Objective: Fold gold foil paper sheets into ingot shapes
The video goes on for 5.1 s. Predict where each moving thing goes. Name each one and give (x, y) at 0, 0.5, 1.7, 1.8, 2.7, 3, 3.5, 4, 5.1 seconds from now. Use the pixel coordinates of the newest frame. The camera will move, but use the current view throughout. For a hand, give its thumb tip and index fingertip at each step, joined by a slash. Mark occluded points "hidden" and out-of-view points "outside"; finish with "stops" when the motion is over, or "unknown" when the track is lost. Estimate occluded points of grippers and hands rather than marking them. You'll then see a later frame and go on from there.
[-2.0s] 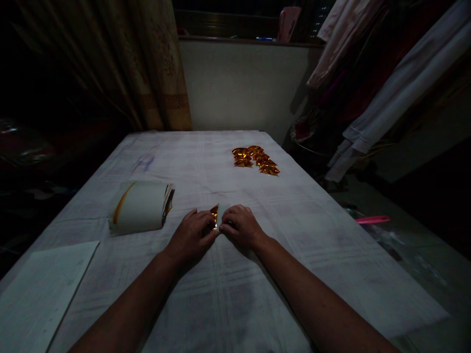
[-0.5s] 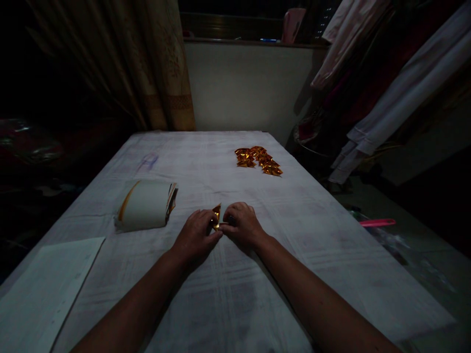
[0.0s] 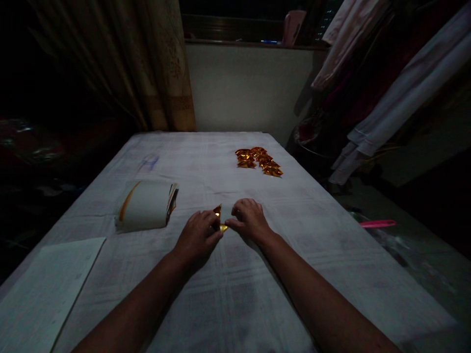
left hand: (218, 232)/(217, 231) (218, 233)/(221, 231) (215, 230)/(221, 224) (214, 228)/(221, 221) (216, 228)/(215, 225) (216, 229)/(216, 231) (223, 244)/(231, 232) stops
right hand: (225, 222)/(232, 216) (229, 221)/(232, 214) (241, 216)/(230, 211) (241, 219)/(229, 214) (227, 228)/(225, 229) (226, 228)/(226, 229) (227, 224)/(225, 224) stops

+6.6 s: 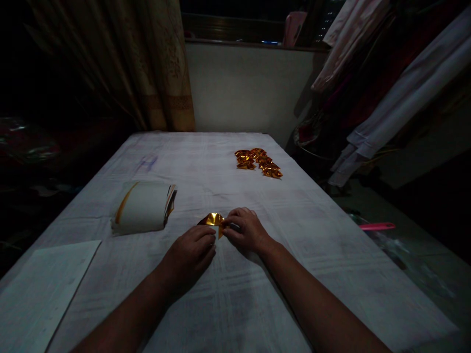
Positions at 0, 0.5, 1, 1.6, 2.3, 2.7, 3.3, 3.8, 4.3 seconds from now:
left hand: (213, 245)/(215, 247) (198, 235)/(204, 231) (199, 235)/(205, 234) (205, 235)/(208, 233) (202, 232)/(202, 233) (202, 224)/(197, 231) (206, 222)/(197, 230) (206, 224)/(210, 220) (205, 235)/(210, 219)
right hand: (224, 231)/(222, 225) (222, 234)/(218, 225) (224, 237)/(218, 232) (219, 240)/(217, 233) (225, 230)/(219, 228) (223, 221)/(224, 225) (226, 221)/(224, 222) (224, 224)/(219, 221) (221, 230)/(218, 221)

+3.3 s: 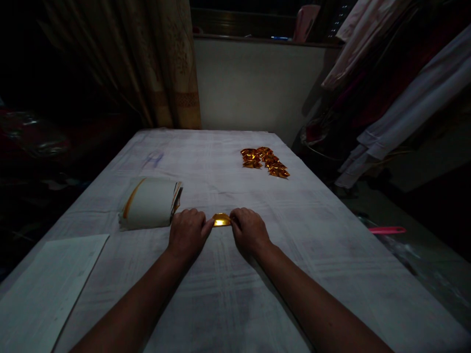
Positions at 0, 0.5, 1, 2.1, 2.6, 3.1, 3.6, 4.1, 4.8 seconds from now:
left hand: (212, 220)/(203, 227) (211, 222)/(216, 218) (210, 232)/(215, 217) (218, 242)/(221, 222) (219, 241)/(221, 221) (217, 241)/(222, 222) (218, 241)/(222, 222) (212, 228)/(217, 221) (210, 214)/(208, 217)
right hand: (232, 220)/(229, 221) (230, 223)/(225, 219) (227, 228)/(224, 219) (225, 240)/(225, 217) (226, 237)/(227, 214) (229, 240)/(229, 218) (230, 244)/(228, 223) (236, 233)/(230, 222) (232, 214)/(226, 212)

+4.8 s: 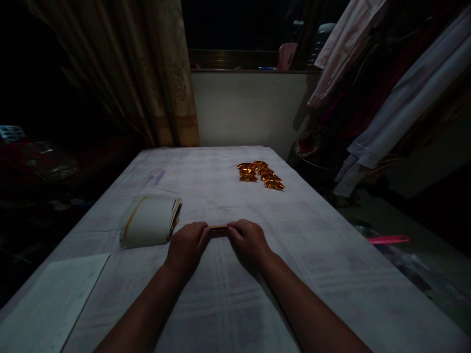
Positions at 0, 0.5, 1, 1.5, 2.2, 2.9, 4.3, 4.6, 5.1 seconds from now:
gold foil paper ingot: (219, 230) (217, 231) (218, 232) (218, 232) (217, 231) (222, 223) (249, 184) stops
right hand: (230, 228)/(225, 227) (230, 229)/(223, 229) (231, 228)/(226, 232) (230, 228)/(225, 232) (227, 228)/(222, 235) (236, 224)/(233, 230) (252, 190)/(252, 190) (256, 189)/(257, 190) (249, 191)/(248, 189)

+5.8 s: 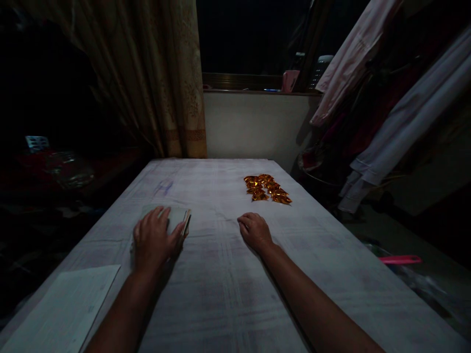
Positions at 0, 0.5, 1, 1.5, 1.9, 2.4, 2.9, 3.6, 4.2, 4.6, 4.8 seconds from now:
gold foil sheet with pale backing: (169, 221) (161, 226) (202, 220) (238, 230) (240, 234) (239, 241) (237, 258) (232, 255) (239, 256) stops
left hand: (178, 222)/(170, 211) (161, 229)/(164, 220) (203, 228)/(207, 215) (219, 245)/(222, 229) (242, 253)/(248, 242) (239, 262)/(244, 256) (227, 259)/(229, 255) (221, 255)/(221, 250) (229, 250)/(223, 241) stops
right hand: (241, 224)/(237, 222) (241, 230)/(236, 229) (233, 233)/(234, 210) (262, 231)/(259, 224) (255, 240)/(252, 237) (259, 247)/(248, 236) (248, 256)/(243, 256) (242, 250)/(236, 232) (249, 250)/(249, 251) stops

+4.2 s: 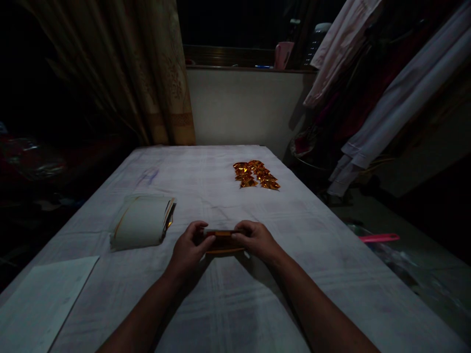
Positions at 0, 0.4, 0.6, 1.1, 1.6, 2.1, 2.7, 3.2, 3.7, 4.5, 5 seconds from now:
left hand: (212, 237)/(206, 228) (211, 234)/(205, 232) (211, 234)/(206, 231) (211, 235)/(205, 230) (209, 234)/(205, 232) (206, 237)/(206, 227) (208, 238)/(214, 237) (214, 244)/(216, 244) (214, 246)/(216, 243) stops
right hand: (232, 237)/(233, 237) (232, 237)/(231, 240) (233, 235)/(233, 240) (233, 235)/(233, 239) (234, 233)/(231, 239) (233, 231)/(229, 235) (233, 233)/(232, 232) (225, 231)/(220, 231) (228, 251)/(226, 253) (240, 252)/(243, 254) (230, 259)/(225, 234)

